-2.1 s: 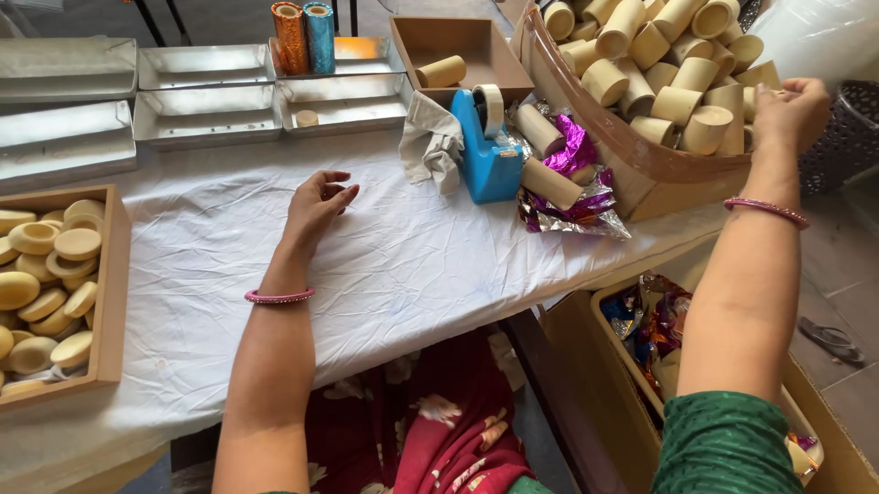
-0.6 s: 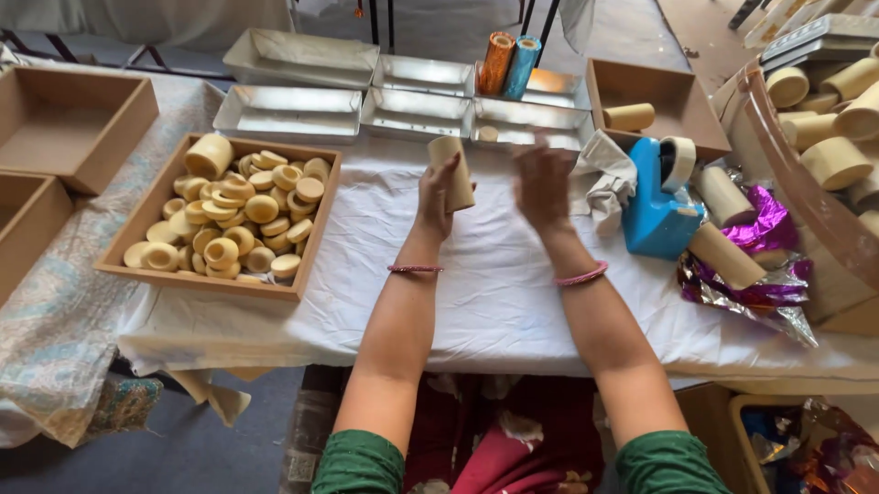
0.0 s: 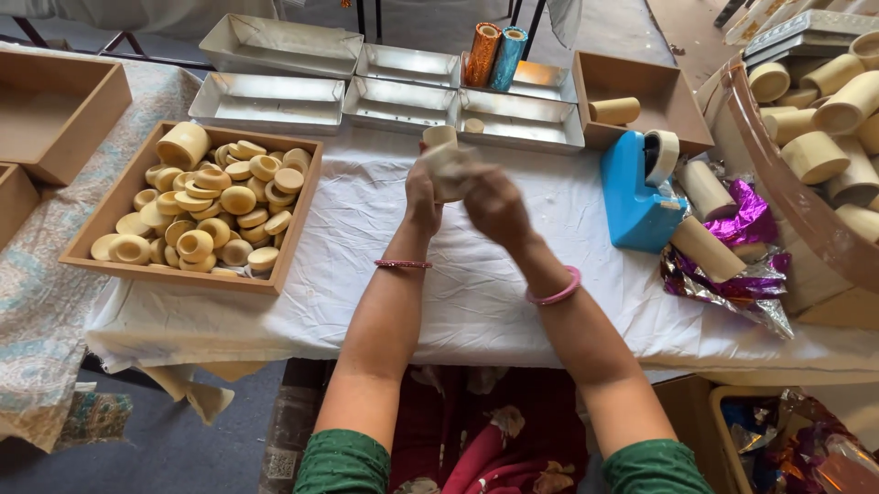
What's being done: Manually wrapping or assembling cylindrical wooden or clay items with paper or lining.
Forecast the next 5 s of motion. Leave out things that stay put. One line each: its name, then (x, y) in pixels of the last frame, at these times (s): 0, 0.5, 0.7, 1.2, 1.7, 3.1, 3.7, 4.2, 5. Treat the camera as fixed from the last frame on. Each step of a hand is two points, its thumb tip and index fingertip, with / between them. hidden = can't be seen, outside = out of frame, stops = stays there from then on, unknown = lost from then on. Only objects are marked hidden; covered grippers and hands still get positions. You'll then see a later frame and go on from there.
pale wooden cylinder: (442, 158) (492, 185) (468, 165) (461, 166) (442, 155) (452, 160) (429, 155) (447, 164) (474, 176)
off-white wiping cloth: (453, 170) (539, 142) (498, 165) (478, 166) (482, 207) (474, 222) (474, 222) (459, 195) (508, 167)
left hand: (427, 150)/(447, 144) (513, 211)/(499, 166) (479, 188)/(466, 144) (477, 180)/(466, 141) (460, 166)/(427, 125) (480, 179)/(448, 149) (459, 164)/(426, 148) (452, 155)/(471, 152) (482, 198)/(467, 150)
right hand: (469, 184)/(468, 185) (553, 144)/(548, 137) (502, 168)/(491, 147) (485, 177)/(476, 161) (500, 155)/(487, 147) (515, 183)/(510, 179) (469, 193)/(472, 158) (457, 184)/(455, 158) (501, 158)/(516, 141)

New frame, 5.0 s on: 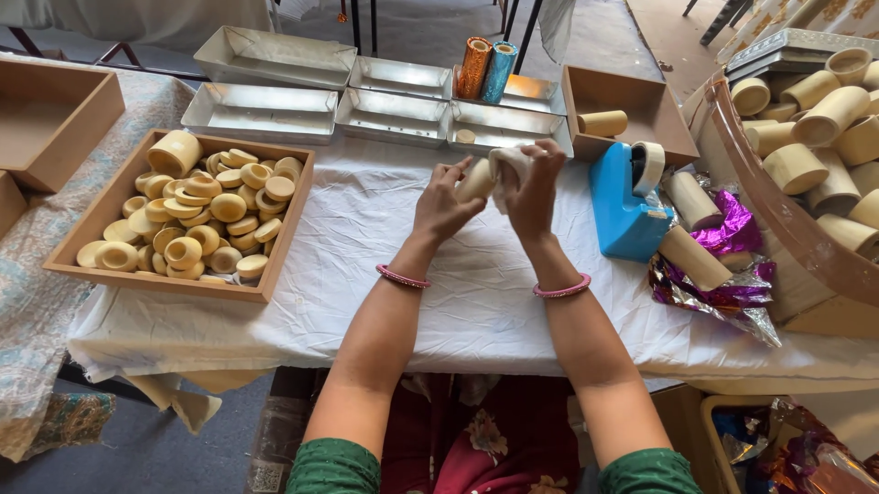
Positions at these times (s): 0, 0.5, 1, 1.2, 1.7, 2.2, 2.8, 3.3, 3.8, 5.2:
pale wooden cylinder: (474, 182) (465, 200) (466, 193) (464, 199) (467, 197) (469, 198) (470, 193) (469, 193) (472, 196) (463, 203)
off-white wiping cloth: (508, 173) (481, 190) (487, 181) (473, 187) (480, 180) (479, 180) (489, 177) (486, 179) (495, 178) (463, 189)
left hand: (482, 204)/(467, 157) (470, 224)/(456, 148) (468, 225)/(457, 180) (475, 225)/(457, 157) (473, 208)/(443, 144) (467, 224)/(451, 150) (467, 217)/(445, 146) (469, 213)/(447, 147) (471, 216)/(449, 148) (466, 223)/(454, 147)
right hand: (501, 164)/(516, 147) (479, 185)/(480, 176) (487, 177)/(491, 168) (473, 186)/(475, 170) (483, 188)/(485, 175) (481, 185)/(484, 176) (487, 184)/(489, 175) (483, 185)/(484, 177) (495, 179)/(495, 172) (465, 195)/(466, 183)

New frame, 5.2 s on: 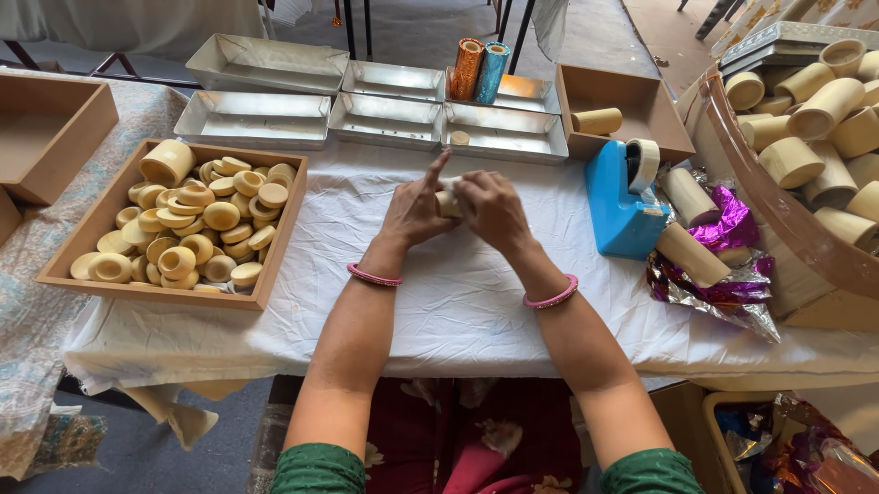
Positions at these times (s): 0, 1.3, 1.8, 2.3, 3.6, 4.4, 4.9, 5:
off-white wiping cloth: (455, 189) (449, 193) (473, 185) (484, 181) (453, 196) (451, 199) (443, 196) (449, 200)
right hand: (457, 195)/(458, 183) (447, 199)/(453, 193) (472, 189)/(478, 184) (483, 184)/(487, 180) (453, 197)/(458, 191) (453, 197)/(458, 191) (440, 204)/(446, 198) (451, 198)/(457, 194)

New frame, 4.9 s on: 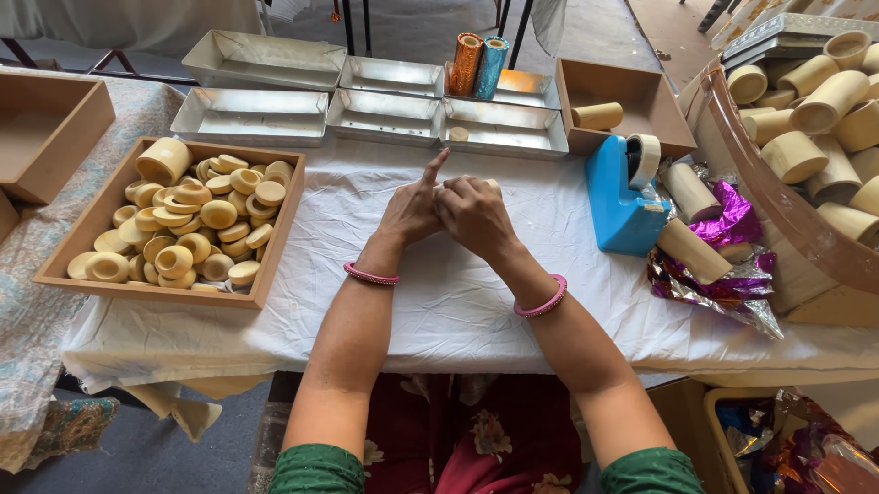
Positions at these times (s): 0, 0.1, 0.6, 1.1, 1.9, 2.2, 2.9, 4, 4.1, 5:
off-white wiping cloth: (441, 193) (447, 197) hidden hidden (466, 190) (476, 177) (465, 176) (491, 174) (472, 174) (474, 174)
left hand: (449, 216)/(443, 146) (457, 221)/(443, 147) (448, 216)/(446, 149) (458, 225)/(446, 151) (452, 222)/(452, 149) (459, 209)/(432, 144) (452, 205)/(433, 142) (463, 217)/(437, 145) (466, 218)/(444, 148) (458, 223)/(439, 185)
right hand: (438, 201)/(444, 195) (449, 195)/(456, 191) (438, 201)/(444, 194) (450, 192)/(455, 190) (458, 187)/(467, 186) (474, 183)/(480, 178) (455, 193)/(450, 179) (497, 177)/(491, 169) (473, 176)/(473, 167) (473, 180)/(475, 173)

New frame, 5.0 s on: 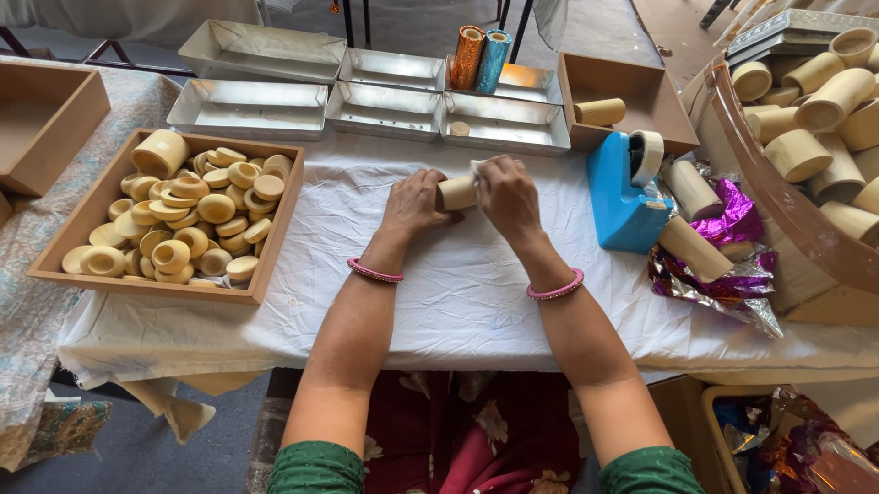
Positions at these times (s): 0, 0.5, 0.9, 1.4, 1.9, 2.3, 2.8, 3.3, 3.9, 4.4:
off-white wiping cloth: (478, 172) (487, 172) (471, 175) (443, 187) (452, 185) (475, 178) (485, 176) (488, 173) (489, 173) (464, 180)
left hand: (461, 221)/(442, 182) (438, 177)/(423, 181) (462, 187)/(438, 159) (462, 217)/(443, 155) (457, 207)/(443, 156) (459, 214)/(443, 151) (458, 219)/(445, 150) (459, 221)/(447, 150) (460, 220)/(443, 148) (464, 212)/(444, 143)
right hand: (477, 177)/(479, 171) (487, 175)/(488, 172) (470, 181)/(474, 175) (450, 195)/(449, 187) (460, 191)/(457, 181) (477, 184)/(478, 178) (486, 180)/(487, 175) (487, 180)/(488, 175) (489, 179)/(488, 175) (464, 188)/(466, 182)

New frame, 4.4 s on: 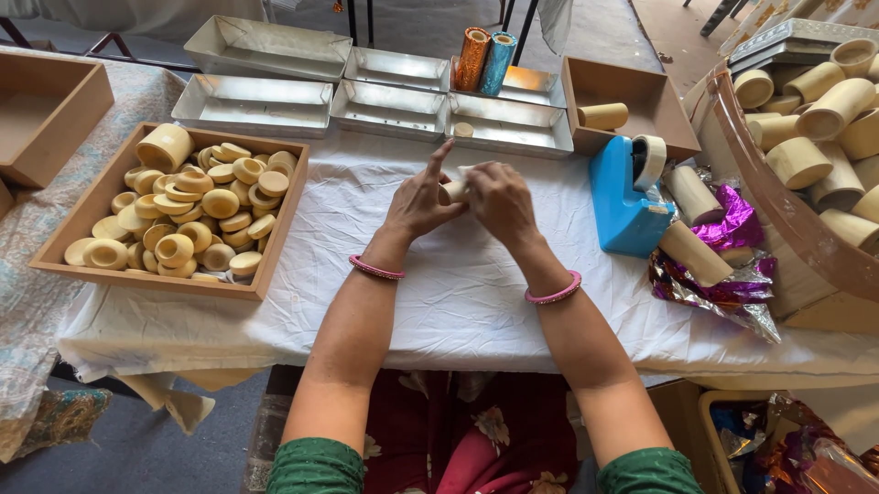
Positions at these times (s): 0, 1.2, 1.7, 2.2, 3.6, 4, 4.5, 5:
pale wooden cylinder: (463, 192) (470, 184) (474, 184) (468, 187) (451, 178) (445, 176) stops
off-white wiping cloth: (467, 176) (452, 183) (449, 190) (455, 183) (485, 200) (474, 194) (473, 183) (477, 172)
left hand: (466, 208)/(447, 137) (457, 202)/(441, 131) (457, 204)/(449, 136) (459, 214)/(443, 135) (440, 189)/(455, 157) (441, 180)/(451, 158) (444, 179)/(457, 157) (440, 175)/(449, 150)
right hand: (467, 184)/(469, 177) (456, 189)/(456, 179) (453, 191)/(451, 183) (460, 189)/(461, 179) (482, 182)/(478, 171) (472, 190)/(470, 179) stops

